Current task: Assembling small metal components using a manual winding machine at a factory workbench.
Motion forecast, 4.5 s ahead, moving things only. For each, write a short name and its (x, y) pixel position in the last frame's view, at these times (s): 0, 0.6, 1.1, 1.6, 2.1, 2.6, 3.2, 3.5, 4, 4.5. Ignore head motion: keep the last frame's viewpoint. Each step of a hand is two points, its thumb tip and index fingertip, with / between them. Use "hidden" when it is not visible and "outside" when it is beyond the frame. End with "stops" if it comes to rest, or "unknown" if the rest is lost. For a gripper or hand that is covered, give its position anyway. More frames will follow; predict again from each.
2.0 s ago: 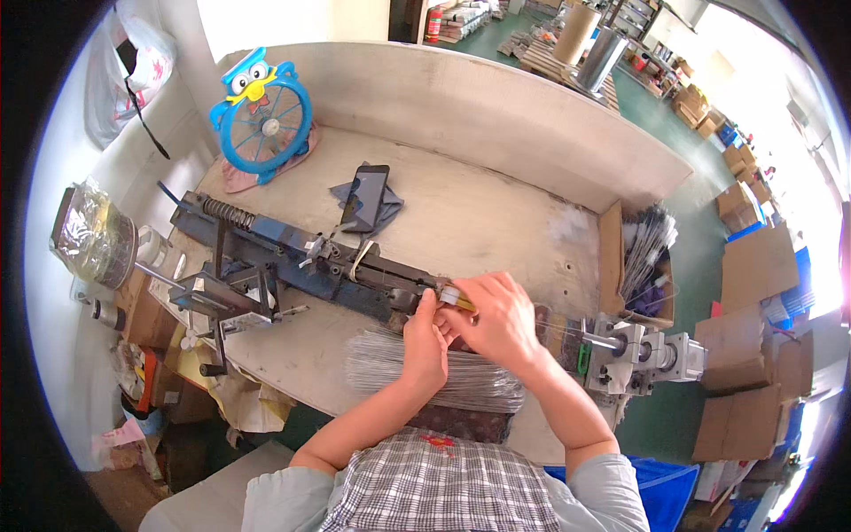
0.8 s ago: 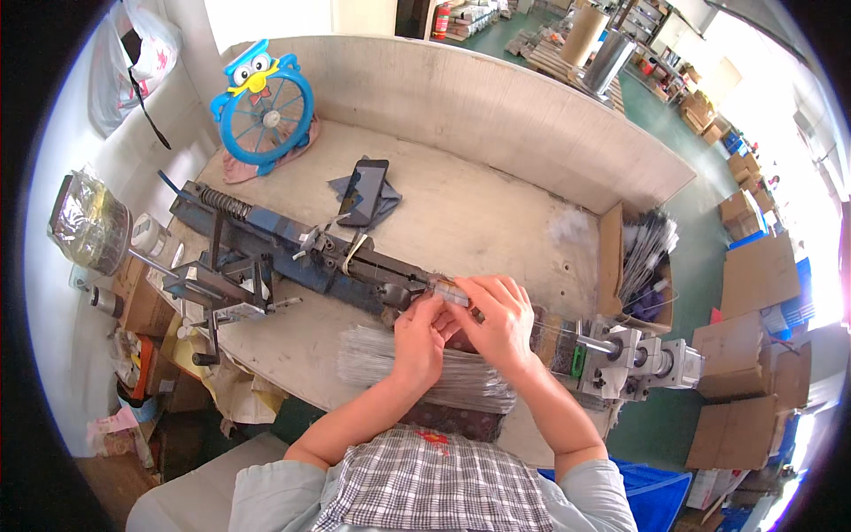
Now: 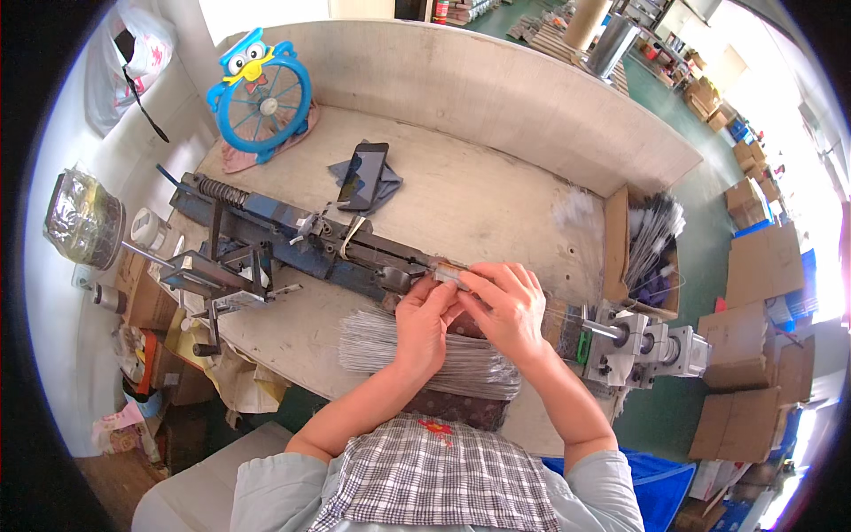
brass bristle clip: (461, 282) (454, 276) (444, 289) stops
white clamp lever handle: hidden hidden (435, 305) (435, 305) (431, 321) (398, 309) (398, 309) (398, 309) (398, 309) (428, 317)
black crank handle: (206, 350) (206, 350) (206, 350) (192, 327) (208, 348) stops
wire brush with white bristles: (448, 275) (467, 282) (467, 282) (467, 282) (467, 282) (467, 282) hidden hidden hidden hidden
wire brush with white bristles: hidden hidden hidden hidden hidden hidden (541, 251) (517, 279) (467, 284) (527, 300)
left hand: (447, 282)/(454, 275) (410, 272)/(448, 272) (414, 302)/(428, 293) (181, 323)/(197, 325) (408, 315)/(411, 302) (400, 306)/(435, 329) (553, 299)/(559, 289) (507, 341)/(516, 324) (412, 306)/(431, 325) (432, 309)/(419, 321)
right hand: (469, 295)/(470, 280) (484, 302)/(487, 293) (492, 339)/(491, 329) (518, 351)/(512, 346) (536, 362)/(530, 350) (646, 335)/(643, 316) (576, 299)/(574, 286) (570, 303)/(571, 296) (487, 295)/(488, 288) (436, 276)/(441, 274)

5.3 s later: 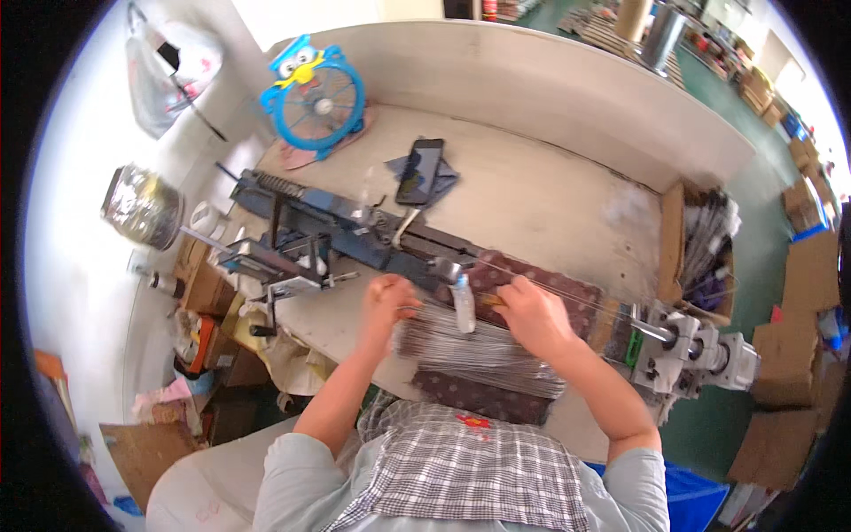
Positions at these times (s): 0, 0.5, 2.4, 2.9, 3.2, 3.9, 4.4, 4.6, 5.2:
brass bristle clip: (492, 301) (502, 310) hidden hidden (492, 260) (501, 268) (494, 283) stops
wire brush with white bristles: (558, 293) (558, 293) (491, 265) (489, 266) (495, 269) (508, 272) stops
left hand: (405, 285)/(403, 284) (331, 285)/(337, 288) (484, 271)/(502, 270) (490, 273)/(498, 265) (484, 272)/(495, 269) (455, 265)/(497, 264) (453, 292)/(470, 284) (330, 305)/(342, 300) (314, 314)/(328, 311)
right hand: (497, 310)/(504, 301) (519, 315)/(512, 299) (510, 280)/(514, 260) (511, 286)/(508, 269) (509, 286)/(509, 262) (528, 293)/(531, 283) (544, 321)/(543, 312) (551, 348)/(552, 338) (577, 363)/(569, 352)

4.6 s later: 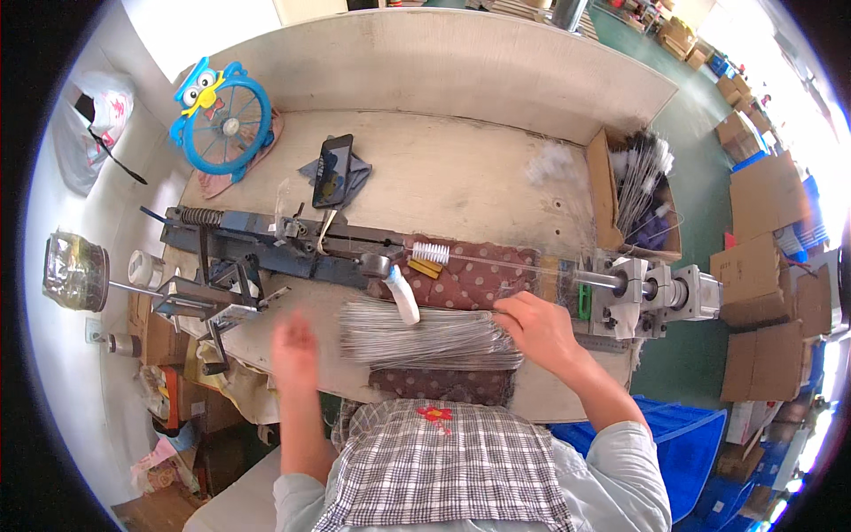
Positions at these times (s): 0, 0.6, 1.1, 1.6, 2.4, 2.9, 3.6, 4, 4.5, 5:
brass bristle clip: (425, 267) (425, 267) (425, 267) (425, 267) (425, 267) (425, 267) (425, 267) (431, 278) (437, 290) (457, 272)
white clamp lever handle: (403, 297) (403, 297) (370, 283) (342, 281) (342, 281) (342, 281) (402, 297) (395, 293) stops
wire brush with white bristles: (432, 253) (432, 253) (432, 253) (449, 261) hidden hidden hidden hidden hidden hidden
wire brush with white bristles: hidden hidden hidden (561, 153) (521, 244) (527, 271) (420, 251) (496, 258) stops
left hand: (276, 325)/(287, 317) (264, 338)/(276, 332) (368, 257)/(393, 274) (560, 278)/(558, 266) (509, 276)/(519, 258) (388, 311)/(392, 301) (414, 283)/(415, 286) (388, 297)/(372, 287) (269, 303)/(280, 307) (273, 305)/(280, 308)
right hand: (499, 320)/(498, 310) (530, 330)/(519, 321) (536, 330)/(532, 316) (602, 250)/(594, 231) (557, 259)/(556, 252) (420, 263)/(422, 256) (441, 258)/(435, 248) (425, 281)/(424, 271) (459, 291)/(442, 276) (480, 276)/(470, 260)

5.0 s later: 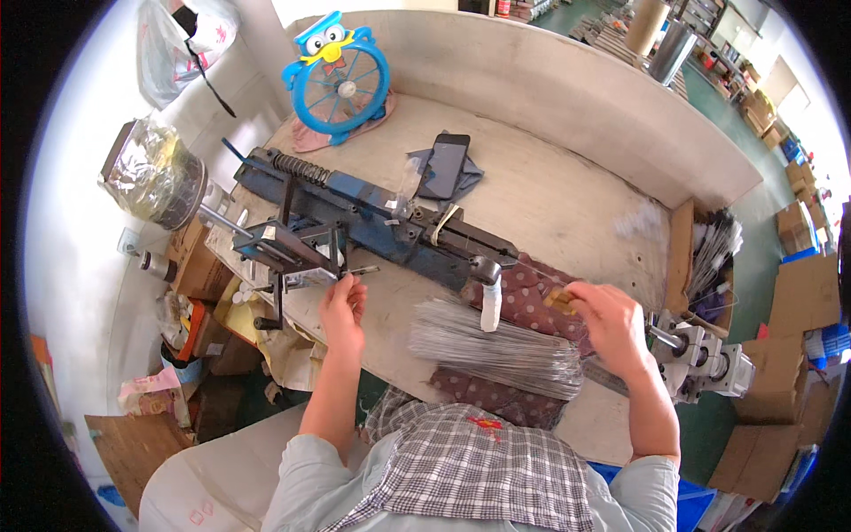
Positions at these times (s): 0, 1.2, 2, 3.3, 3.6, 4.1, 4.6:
brass bristle clip: (560, 299) (529, 259) hidden hidden hidden (529, 270) (518, 285)
left hand: (350, 277)/(355, 281) (524, 273)/(532, 280) (510, 272)/(525, 271) (519, 274)/(527, 270) (522, 276)/(528, 268) (492, 266)/(525, 265) (490, 288)/(505, 282)
right hand: (578, 307)/(573, 291) (552, 266)/(553, 259) (538, 285)/(543, 265) (547, 290)/(552, 274) (546, 289)/(549, 274) (562, 302)/(568, 291) (562, 332)/(562, 322)

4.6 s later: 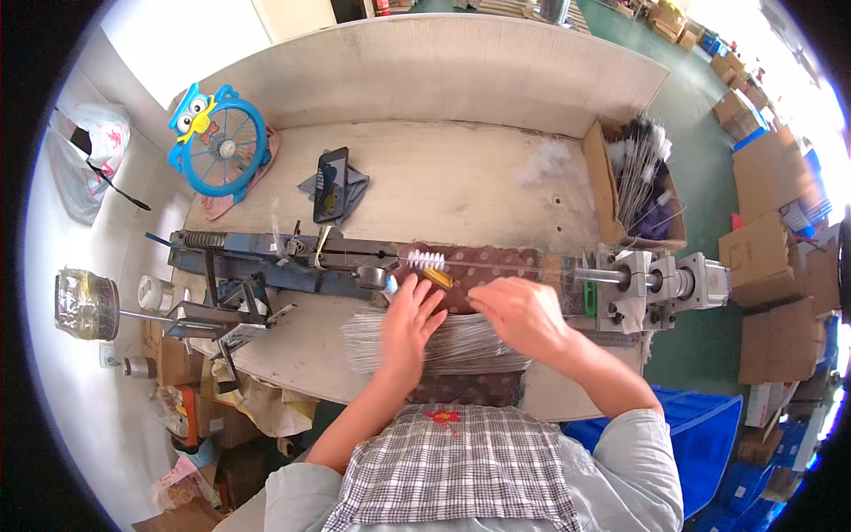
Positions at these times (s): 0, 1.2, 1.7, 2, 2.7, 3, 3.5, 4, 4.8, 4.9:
brass bristle clip: (436, 277) (436, 277) (436, 277) (436, 277) (436, 277) (436, 277) (436, 277) (417, 275) (447, 301) (461, 298)
white clamp lever handle: (390, 286) (426, 312) (355, 296) (355, 296) (355, 296) (355, 296) (407, 307) (396, 298) (396, 306) (396, 306)
wire brush with white bristles: (427, 259) (427, 259) (427, 259) (449, 274) hidden hidden hidden hidden hidden hidden
wire brush with white bristles: hidden hidden (552, 297) (596, 195) (488, 245) (430, 263) (531, 269) (483, 261) stops
left hand: (391, 290)/(414, 277) (423, 290)/(430, 292) (423, 313)/(447, 334) (556, 278)/(557, 262) (460, 296)/(466, 283) (396, 315)/(397, 303) (412, 292)/(405, 316) (421, 303)/(412, 297) (280, 320)/(288, 320) (289, 320)/(296, 320)
right hand: (482, 309)/(479, 299) (530, 319)/(524, 308) (619, 272)/(612, 255) (621, 231)/(615, 209) (555, 272)/(554, 264) (456, 271)/(462, 263) (409, 265)/(414, 260) (446, 297)/(433, 278) (465, 302)/(450, 289) (477, 294)/(463, 280)

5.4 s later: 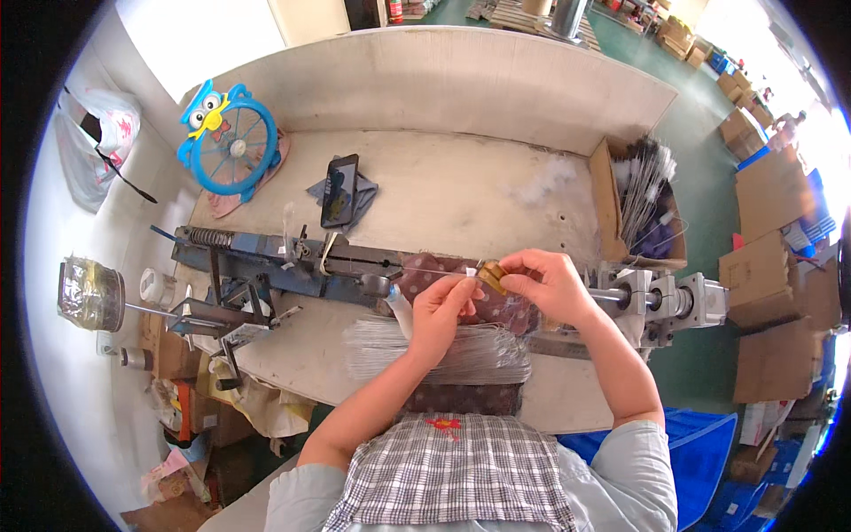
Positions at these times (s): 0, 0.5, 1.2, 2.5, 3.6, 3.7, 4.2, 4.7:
brass bristle clip: (493, 277) (455, 260) (445, 271) (434, 263) (440, 270) (435, 279) (435, 287) (435, 287)
wire brush with white bristles: (445, 273) (445, 273) (423, 270) (423, 272) (434, 273) stops
left hand: (466, 283)/(476, 286) (425, 276)/(437, 278) (402, 271)/(433, 268) (420, 277)/(429, 273) (385, 273)/(431, 262) (390, 275)/(433, 266) (242, 354)/(258, 351) (267, 354)/(275, 349)
right hand: (505, 280)/(501, 267) (477, 263)/(478, 253) (438, 280)/(441, 262) (448, 286)/(445, 263) (473, 291)/(473, 282) (474, 286)/(474, 279) (492, 327)/(491, 324) (525, 333)/(521, 329)

